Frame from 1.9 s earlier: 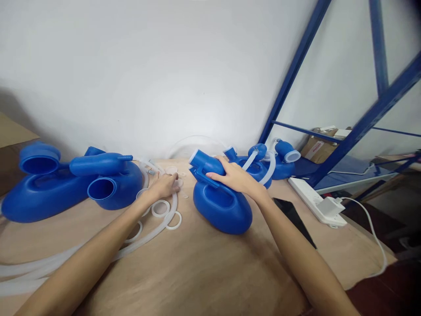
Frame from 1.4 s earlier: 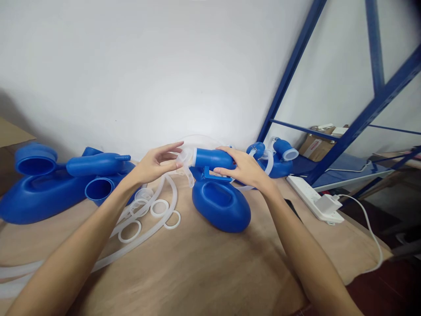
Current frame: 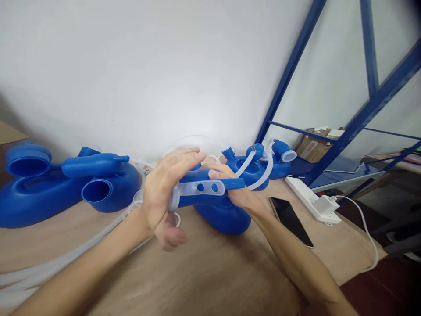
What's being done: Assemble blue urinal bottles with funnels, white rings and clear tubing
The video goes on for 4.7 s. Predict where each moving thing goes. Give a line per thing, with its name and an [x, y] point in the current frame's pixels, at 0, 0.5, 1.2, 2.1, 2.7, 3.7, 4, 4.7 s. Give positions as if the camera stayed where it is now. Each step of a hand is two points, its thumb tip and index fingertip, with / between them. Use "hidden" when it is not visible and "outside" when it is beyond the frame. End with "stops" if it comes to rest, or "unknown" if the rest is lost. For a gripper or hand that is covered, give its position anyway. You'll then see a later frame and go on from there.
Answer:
blue urinal bottle: [224, 212] [224, 212] [224, 212] [224, 212] [224, 212] [221, 202] [221, 201] [227, 197]
blue funnel with clip handle: [199, 186] [189, 175] [172, 173] [182, 177] [174, 174] [178, 186] [178, 189] [170, 234]
clear cap with strap: [174, 197] [165, 179] [150, 167] [159, 171] [165, 175] [169, 178] [171, 181] [162, 214]
clear corrugated tube with cap: [140, 243] [140, 243] [140, 243] [140, 243] [140, 243] [140, 243] [140, 243] [128, 262]
left hand: [194, 222]/[211, 159] [193, 182]/[199, 154] [172, 159]/[168, 164] [181, 168]/[172, 174] [183, 166]/[176, 173] [180, 187]/[172, 175] [184, 188]/[173, 175] [172, 224]/[174, 209]
right hand: [203, 168]/[200, 184] [199, 158]/[186, 169] [215, 191]/[194, 153] [190, 173]/[187, 163] [194, 171]/[196, 161] [211, 185]/[207, 174] [213, 180]/[208, 168] [184, 202]/[179, 198]

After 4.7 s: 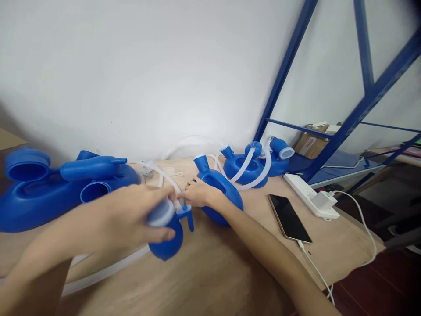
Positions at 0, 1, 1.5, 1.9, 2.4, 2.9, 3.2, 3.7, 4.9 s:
blue urinal bottle: [222, 193] [222, 193] [222, 193] [219, 197] [222, 186] [209, 177] [213, 176] [212, 184] [210, 194]
blue funnel with clip handle: [166, 233] [167, 199] [167, 183] [167, 183] [167, 183] [167, 183] hidden hidden hidden
clear cap with strap: [160, 213] [158, 193] [157, 184] [157, 184] [157, 184] hidden hidden hidden hidden
clear corrugated tube with cap: [128, 261] [150, 239] [157, 255] [134, 264] [124, 263] [20, 280] hidden [115, 261] [118, 248]
right hand: [183, 201]/[178, 198] [170, 176]/[159, 172] [170, 190]/[165, 194] [202, 167]/[212, 164] [209, 165]/[209, 162] [195, 176]/[190, 158] [197, 178]/[192, 160] [196, 181]/[192, 168] [200, 190]/[192, 179]

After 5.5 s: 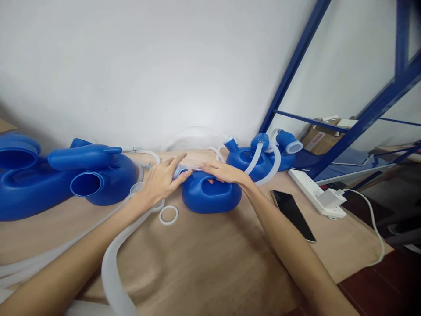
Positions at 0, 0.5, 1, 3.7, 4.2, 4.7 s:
blue urinal bottle: [210, 191] [210, 193] [210, 194] [228, 176] [211, 206] [211, 206]
clear corrugated tube with cap: [110, 259] [104, 262] [118, 263] hidden [69, 246] [48, 257]
left hand: [187, 169]/[185, 158] [188, 174]/[191, 173] [185, 170]/[185, 174] unknown

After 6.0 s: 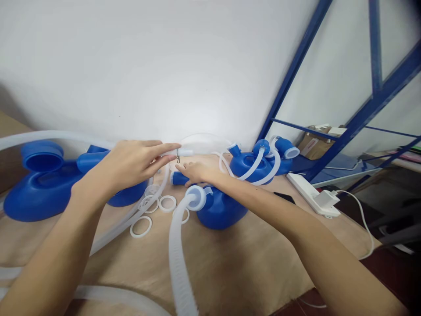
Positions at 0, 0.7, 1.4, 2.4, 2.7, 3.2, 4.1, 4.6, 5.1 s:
blue funnel with clip handle: [180, 178] [208, 137] [209, 140] [207, 138] [207, 137] [211, 134] [220, 140] [223, 138] [227, 147]
clear cap with strap: hidden [231, 130] [237, 136] [235, 134] [235, 133] [240, 134] [254, 140] [257, 133] [263, 140]
clear corrugated tube with cap: [39, 135] [56, 138] [53, 137] [69, 135] [58, 112] [78, 109] [57, 99] [66, 116] [73, 144]
left hand: [171, 155]/[177, 147] [170, 148]/[168, 152] [173, 156]/[165, 154] [179, 158]/[169, 160] [182, 152]/[178, 144] [174, 141]/[180, 150] [191, 156]/[175, 176] [165, 150]/[168, 130] [173, 161]/[177, 154]
right hand: [186, 186]/[176, 169] [212, 138]/[220, 122] [215, 145]/[220, 129] unknown

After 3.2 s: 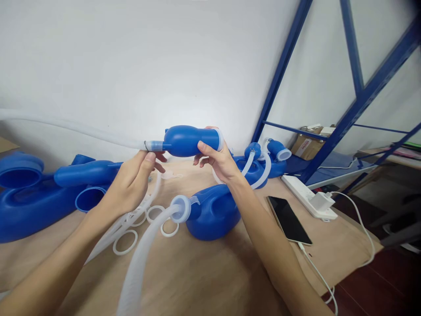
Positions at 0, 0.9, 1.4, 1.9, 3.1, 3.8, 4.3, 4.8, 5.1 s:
blue urinal bottle: [214, 212] [214, 212] [214, 212] [214, 212] [210, 184] [231, 141] [199, 166] [202, 186] [202, 185]
blue funnel with clip handle: [191, 140] [197, 147] [202, 145] [206, 153] [196, 145] [258, 121] [219, 142] [208, 155] [211, 155]
clear cap with strap: [220, 140] [230, 146] [233, 139] [240, 145] hidden hidden hidden hidden [226, 159]
clear corrugated tube with cap: [46, 121] [19, 113] [32, 130] [40, 158] [36, 165] [196, 70] [215, 79] [198, 94] [183, 109]
left hand: [151, 150]/[163, 158] [168, 165]/[153, 187] [144, 159]/[147, 139] [150, 171]/[156, 163] [164, 194]/[157, 196] [144, 170]/[154, 163] [149, 190]/[148, 184] [144, 225]/[163, 206] [151, 222]/[167, 213]
right hand: [197, 143]/[205, 131] [199, 167]/[212, 133] [206, 149]/[213, 130] [221, 176]/[213, 135] [199, 170]/[214, 152] [245, 127]/[251, 132] [200, 156]/[202, 150] [196, 175]/[196, 171] [197, 174]/[198, 167]

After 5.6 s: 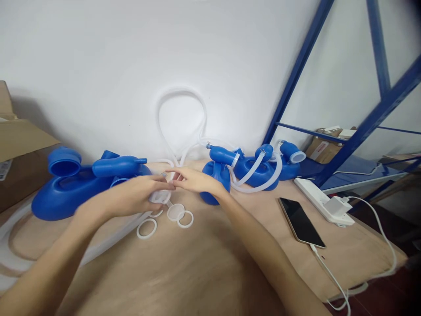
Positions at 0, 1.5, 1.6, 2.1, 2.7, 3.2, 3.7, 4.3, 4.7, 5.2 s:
blue urinal bottle: [133, 178] [136, 191] [136, 191] [136, 190] [134, 189] [138, 186] stops
blue funnel with clip handle: [118, 166] [121, 169] [122, 169] [124, 168] [126, 167] [129, 162] [132, 156] [123, 140] [138, 161] [164, 165]
white ring: [160, 195] [80, 187] [82, 187] [91, 185] hidden hidden hidden hidden [87, 181] [94, 173]
white ring: [155, 210] [155, 210] [155, 210] [155, 210] [155, 210] [164, 205] [162, 205] [158, 202] [174, 153] [188, 152]
left hand: [162, 204]/[175, 193] [108, 186]/[110, 180] [109, 187]/[111, 180] [117, 180]/[115, 175] [121, 156]/[107, 147] [143, 161]/[131, 155] [143, 158]/[136, 148] [127, 148]/[123, 131] [132, 163]/[134, 149] [159, 169]/[167, 151]
right hand: [170, 183]/[163, 171] [145, 185]/[147, 164] [144, 187]/[145, 165] [142, 189]/[145, 166] [150, 183]/[154, 163] [166, 215]/[164, 205] [168, 213]/[158, 201] [161, 200]/[152, 202] [176, 150]/[167, 143] [194, 133]/[165, 133]

